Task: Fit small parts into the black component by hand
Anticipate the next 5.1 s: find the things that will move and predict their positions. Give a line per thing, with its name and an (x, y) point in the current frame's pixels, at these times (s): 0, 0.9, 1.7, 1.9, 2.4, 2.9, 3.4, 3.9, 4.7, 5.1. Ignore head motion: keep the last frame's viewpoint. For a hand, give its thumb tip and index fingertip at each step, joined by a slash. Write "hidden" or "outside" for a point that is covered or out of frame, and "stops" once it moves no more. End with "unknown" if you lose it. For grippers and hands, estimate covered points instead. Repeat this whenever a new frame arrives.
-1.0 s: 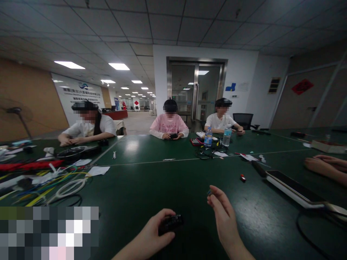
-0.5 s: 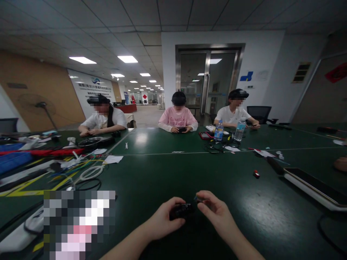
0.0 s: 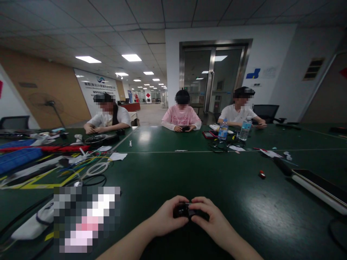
right hand: (194, 217)/(188, 209) (194, 219)/(188, 204) (195, 217)/(188, 208) (194, 215)/(188, 209) (193, 218)/(188, 209) (193, 219)/(188, 211) (195, 217)/(189, 201) (196, 216)/(190, 203) (195, 216)/(190, 198) (195, 215)/(189, 200)

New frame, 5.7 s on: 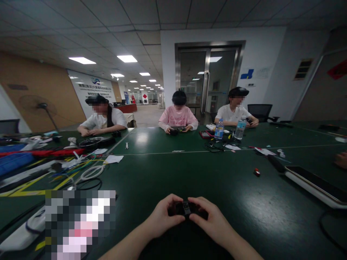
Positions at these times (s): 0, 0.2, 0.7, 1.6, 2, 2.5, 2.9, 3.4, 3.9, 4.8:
small dark insert part: (187, 209) (187, 208) (188, 209) (189, 208) (188, 207) (188, 207) (189, 210) (188, 212) (189, 210) (207, 190)
right hand: (192, 216)/(186, 201) (192, 216)/(186, 200) (192, 216)/(185, 207) (193, 202)/(186, 204) (190, 208)/(185, 206) (189, 210)/(186, 207) (188, 215)/(186, 209) (189, 219)/(184, 210) (190, 214)/(185, 208) (209, 191)/(206, 183)

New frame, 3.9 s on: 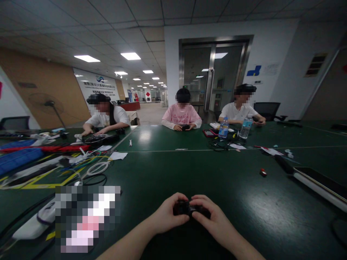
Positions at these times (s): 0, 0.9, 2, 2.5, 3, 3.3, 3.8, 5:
small dark insert part: (192, 209) (211, 189) (203, 194) (196, 203) (192, 209) stops
left hand: (187, 221)/(189, 203) (187, 219)/(188, 203) (187, 222)/(189, 202) (188, 220)/(190, 201) (188, 219)/(189, 202) (189, 216)/(190, 199) (188, 216)/(189, 199) (187, 213)/(188, 203)
right hand: (194, 212)/(189, 206) (213, 191)/(210, 182) (205, 199)/(202, 190) (197, 207)/(194, 200) (196, 218)/(189, 206) (197, 214)/(191, 201) (197, 215)/(190, 202) (195, 212)/(190, 203)

